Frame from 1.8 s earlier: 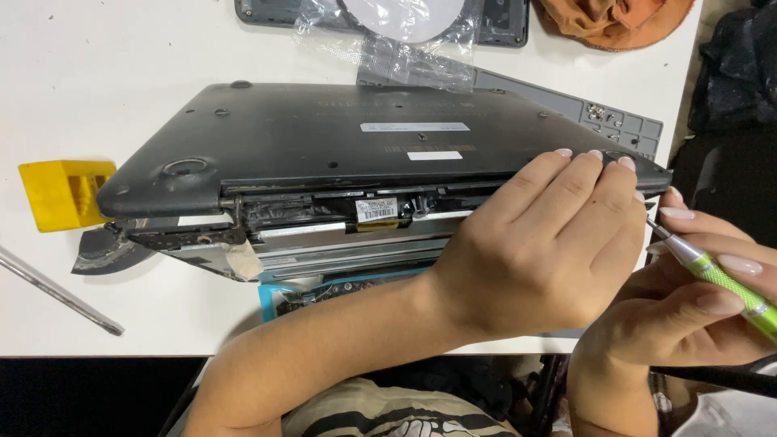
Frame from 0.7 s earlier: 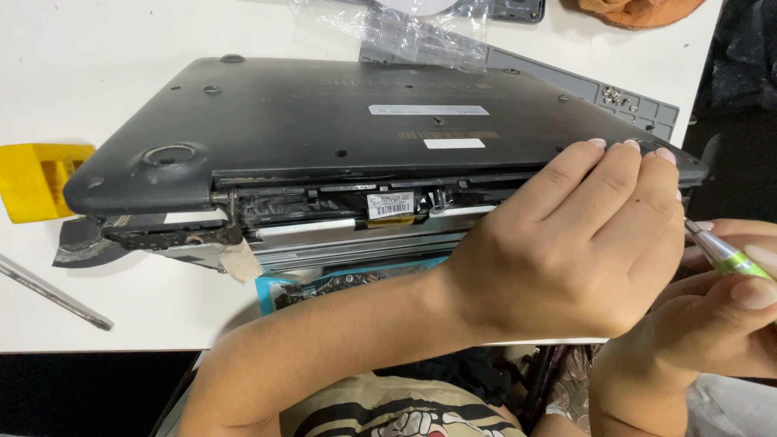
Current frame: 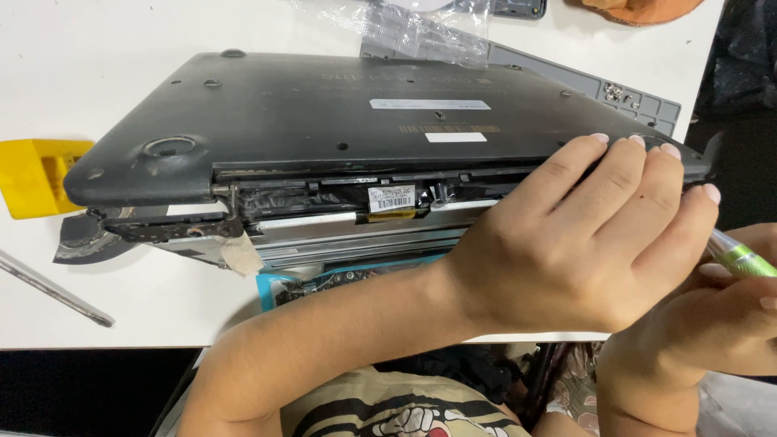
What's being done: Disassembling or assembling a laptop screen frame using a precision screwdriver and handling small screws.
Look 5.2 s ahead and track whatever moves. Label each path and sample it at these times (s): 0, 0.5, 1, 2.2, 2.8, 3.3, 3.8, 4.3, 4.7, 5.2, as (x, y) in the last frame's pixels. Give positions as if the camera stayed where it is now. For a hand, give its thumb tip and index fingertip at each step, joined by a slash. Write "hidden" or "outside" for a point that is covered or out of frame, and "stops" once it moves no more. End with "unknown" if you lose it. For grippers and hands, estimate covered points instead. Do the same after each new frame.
green precision screwdriver: (750, 266) (750, 277) (739, 313) (747, 278) (739, 304) (680, 353) (674, 335) (639, 336) (611, 298) (583, 280)
black partly disassembled laptop: (388, 170) (388, 169) (383, 171) (379, 169) (373, 170) (428, 191) stops
left hand: (703, 209)/(694, 199) (683, 215)/(659, 198) (677, 211)/(653, 187) (669, 216)/(657, 183) (719, 264)/(694, 253) (631, 338)/(616, 327) (561, 317)/(555, 313) (551, 321)/(549, 321) (529, 318)/(530, 318) (484, 304)/(490, 297)
right hand: (773, 312)/(721, 283) (748, 316)/(718, 312) (725, 265)/(709, 272) (737, 286)/(723, 260) (734, 308)/(709, 281) (691, 356)/(674, 355) (650, 322)/(650, 324) (627, 318)/(615, 319) (582, 303)/(610, 289) (568, 295)/(576, 324)

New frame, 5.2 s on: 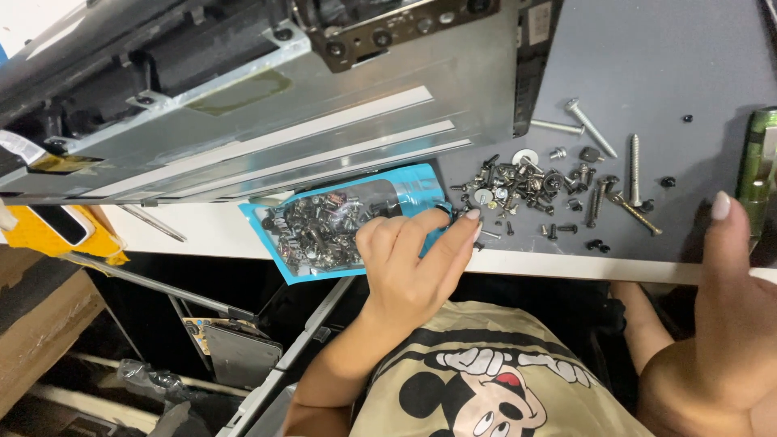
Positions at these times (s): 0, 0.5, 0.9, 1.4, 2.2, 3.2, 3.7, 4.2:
green precision screwdriver: (758, 176) (740, 185) stops
left hand: (467, 226)/(472, 217) (449, 221)/(457, 207) (454, 220)/(463, 203) (493, 241)/(482, 239) (475, 262)/(454, 259) (462, 218)/(477, 200) (496, 229)/(475, 196) (505, 230)/(469, 191)
right hand: (725, 203)/(744, 251) (544, 244)/(551, 217) (538, 246)/(554, 223) (531, 259)/(539, 243) (543, 256)/(551, 249) unknown

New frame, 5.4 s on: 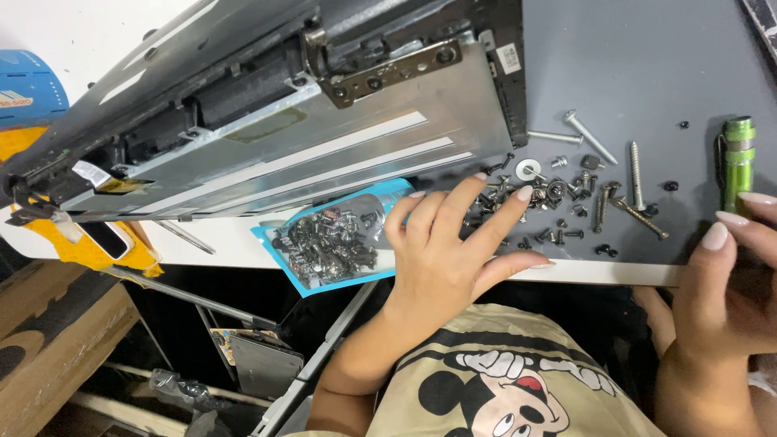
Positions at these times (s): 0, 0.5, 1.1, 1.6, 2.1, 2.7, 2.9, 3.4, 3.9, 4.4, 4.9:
left hand: (550, 261)/(520, 196) (538, 253)/(508, 206) (534, 252)/(499, 210) (522, 256)/(496, 215) (527, 256)/(500, 214) (502, 220)/(491, 211) (489, 218)/(495, 210) (502, 215)/(502, 207) (526, 231)/(541, 214) (563, 241)/(550, 207) (559, 245)/(539, 200)

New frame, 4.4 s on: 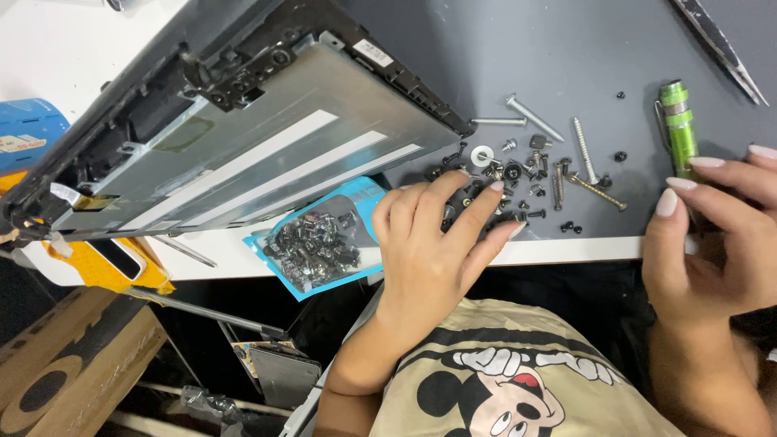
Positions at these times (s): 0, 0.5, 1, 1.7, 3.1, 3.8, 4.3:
left hand: (518, 222)/(499, 190) (517, 226)/(489, 184) (521, 231)/(491, 182) (545, 248)/(526, 199) (559, 247)/(539, 209) (566, 220)/(540, 176) (551, 229)/(534, 197)

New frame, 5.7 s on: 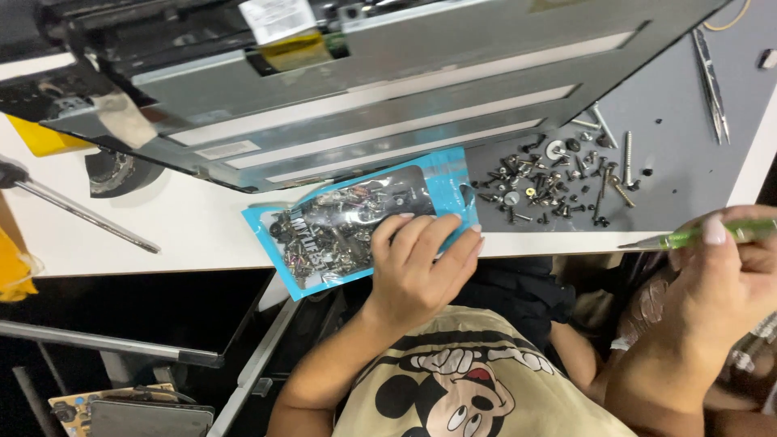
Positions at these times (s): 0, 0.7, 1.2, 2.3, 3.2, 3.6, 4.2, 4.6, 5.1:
green precision screwdriver: (704, 234) (530, 287) (506, 252) (519, 232) (549, 230) (553, 239) (563, 247) (591, 258) (532, 332)
blue zip bag of screws: (362, 225) (357, 214) (353, 213) (388, 227) (409, 223) (410, 223) (419, 223) (412, 219) (404, 218)
left hand: (475, 231)/(472, 236) (456, 239)/(467, 238) (425, 259)/(410, 232) (388, 280)/(289, 253) (405, 273)/(337, 218) (408, 276)/(341, 205) (408, 277)/(349, 205) (411, 279)/(346, 195) (484, 332)/(497, 312)
right hand: (699, 217)/(713, 224) (516, 262)/(514, 245) (482, 226)/(490, 224) (466, 232)/(496, 213) (494, 229)/(527, 210) (504, 229)/(527, 220) (524, 233)/(530, 217) (550, 235)/(554, 225) (498, 345)/(491, 318)

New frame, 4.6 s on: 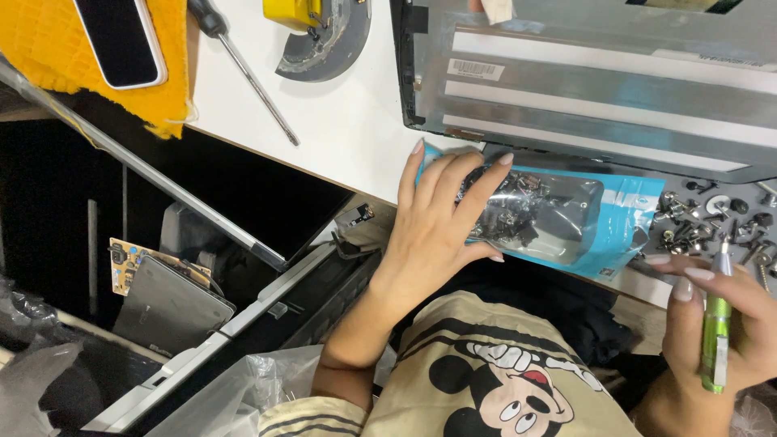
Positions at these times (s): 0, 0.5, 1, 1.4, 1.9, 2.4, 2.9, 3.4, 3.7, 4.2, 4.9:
green precision screwdriver: (717, 322) (618, 365) (573, 340) (416, 271) (418, 234) (418, 232) (416, 228) (417, 231) (415, 232) (424, 236) (436, 227)
blue zip bag of screws: (540, 212) (532, 209) (532, 209) (531, 213) (533, 209) (543, 208) (549, 209) (544, 216) (535, 214) (522, 215) (499, 211)
left hand: (505, 268)/(505, 163) (594, 341)/(625, 326) (572, 312)/(595, 316) (441, 262)/(437, 239) (440, 247)/(442, 234) (461, 255)/(438, 240) (469, 258)/(435, 239) (483, 269)/(438, 237) (482, 270)/(438, 238) (491, 284)/(449, 243) (490, 250)/(459, 228)
right hand: (682, 283)/(690, 276) (580, 361)/(574, 335) (606, 336)/(599, 307) (636, 282)/(643, 258) (642, 252)/(647, 231) (641, 242)/(651, 234) (644, 252)/(652, 234) (639, 279)/(629, 268) (597, 285)/(556, 240) (551, 268)/(509, 248) (539, 262)/(515, 243)

